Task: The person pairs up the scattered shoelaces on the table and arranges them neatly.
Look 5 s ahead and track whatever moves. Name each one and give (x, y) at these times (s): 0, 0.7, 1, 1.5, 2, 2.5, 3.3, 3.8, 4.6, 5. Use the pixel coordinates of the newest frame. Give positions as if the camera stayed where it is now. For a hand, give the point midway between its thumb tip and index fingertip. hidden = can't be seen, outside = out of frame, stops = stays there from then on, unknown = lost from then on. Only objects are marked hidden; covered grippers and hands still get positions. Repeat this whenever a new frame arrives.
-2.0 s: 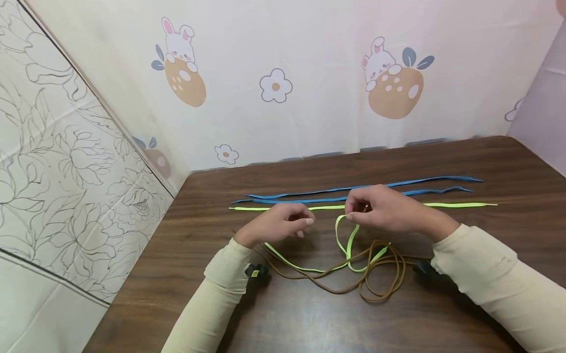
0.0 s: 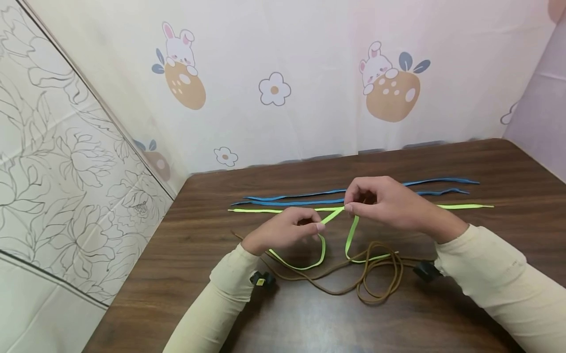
neon green flat shoelace: (333, 216) (332, 206) (337, 201) (334, 198) (332, 193) (333, 189) (334, 184) stops
left hand: (333, 231) (325, 223) (323, 221) (315, 216) (304, 207) (298, 202) (287, 195) (282, 192) (276, 191) (273, 194)
right hand: (356, 208) (363, 197) (372, 188) (373, 188) (376, 185) (380, 177) (389, 170) (392, 168) (399, 164) (403, 167)

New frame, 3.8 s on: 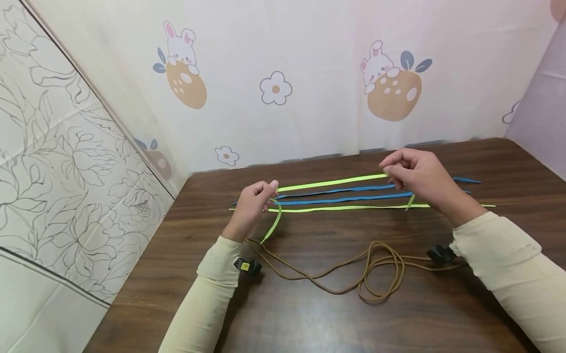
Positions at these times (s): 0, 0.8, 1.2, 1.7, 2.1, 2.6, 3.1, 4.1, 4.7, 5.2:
neon green flat shoelace: (333, 182) (332, 181) (334, 183) (336, 184) (337, 184) (341, 182) (344, 182) (346, 191) (348, 195) (349, 198)
left hand: (283, 192) (277, 191) (274, 193) (273, 193) (270, 192) (269, 191) (265, 190) (261, 193) (261, 196) (261, 198)
right hand: (394, 167) (400, 164) (404, 167) (409, 168) (414, 169) (428, 167) (432, 169) (436, 180) (440, 187) (443, 191)

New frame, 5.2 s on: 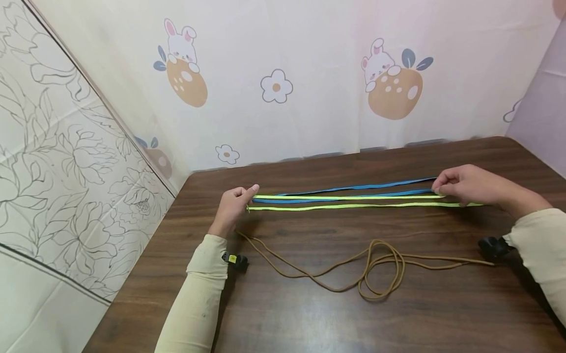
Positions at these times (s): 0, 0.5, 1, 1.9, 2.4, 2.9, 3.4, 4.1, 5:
neon green flat shoelace: (349, 197) (352, 202) (352, 205) (352, 206) (352, 209) (352, 212) stops
left hand: (261, 197) (263, 204) (263, 206) (262, 209) (262, 210) (260, 211) (256, 208) (253, 209) (250, 208)
right hand: (444, 190) (451, 194) (453, 194) (455, 194) (458, 195) (459, 196) (461, 198) (461, 201) (463, 189)

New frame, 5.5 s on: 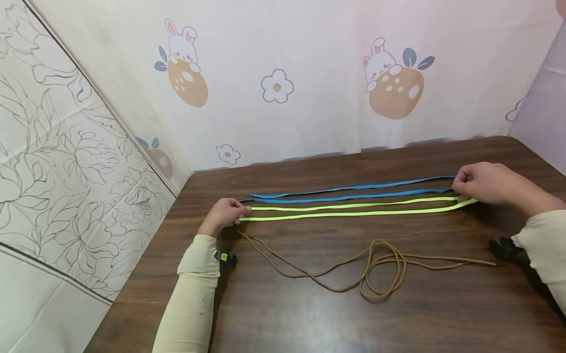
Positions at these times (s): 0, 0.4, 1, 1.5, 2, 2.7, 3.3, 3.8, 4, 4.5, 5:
brown round shoelace: (369, 265) (369, 265) (369, 265) (369, 265) (369, 265) (369, 265) (369, 265) (377, 257) stops
left hand: (254, 212) (250, 209) (247, 207) (251, 203) (262, 205) (278, 213) (282, 216) (285, 214) (285, 212) (288, 214) (291, 218)
right hand: (467, 188) (467, 187) (455, 186) (445, 187) (425, 193) (400, 218) (385, 237) (391, 249) (395, 252) stops

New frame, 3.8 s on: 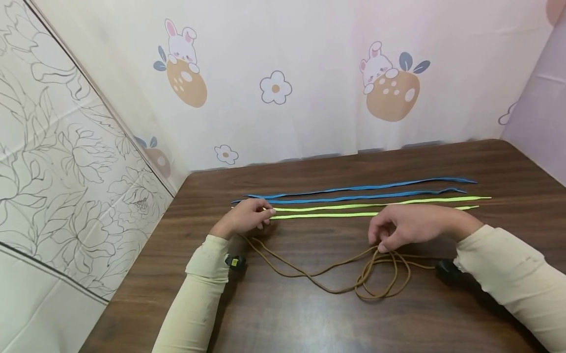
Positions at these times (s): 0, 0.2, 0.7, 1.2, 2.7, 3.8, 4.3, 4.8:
brown round shoelace: (373, 257) (375, 255) (376, 254) (376, 255) (364, 223) (359, 215) (359, 212) (359, 207)
left hand: (283, 214) (283, 212) (285, 214) (289, 218) (309, 226) (352, 246) (351, 246) (337, 234)
right hand: (387, 248) (391, 251) (389, 251) (390, 255) (378, 225) (375, 214) (375, 212) (375, 208)

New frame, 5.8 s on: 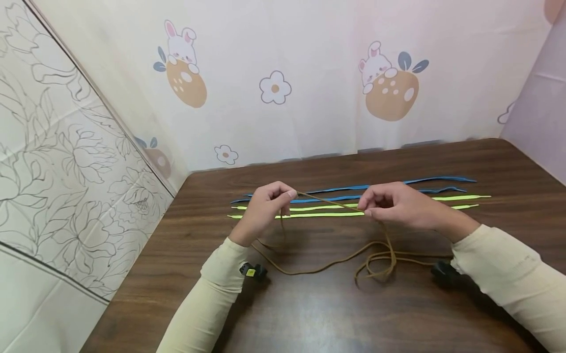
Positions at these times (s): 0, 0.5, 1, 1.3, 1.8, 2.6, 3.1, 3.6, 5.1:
brown round shoelace: (352, 209) (339, 208) (326, 209) (325, 210) (330, 205) (340, 173) (342, 166) (345, 167) (349, 189)
left hand: (304, 195) (280, 184) (264, 180) (263, 180) (263, 182) (264, 183) (258, 181) (253, 184) (257, 204)
right hand: (373, 211) (370, 220) (375, 233) (385, 241) (398, 237) (416, 177) (423, 165) (425, 162) (438, 192)

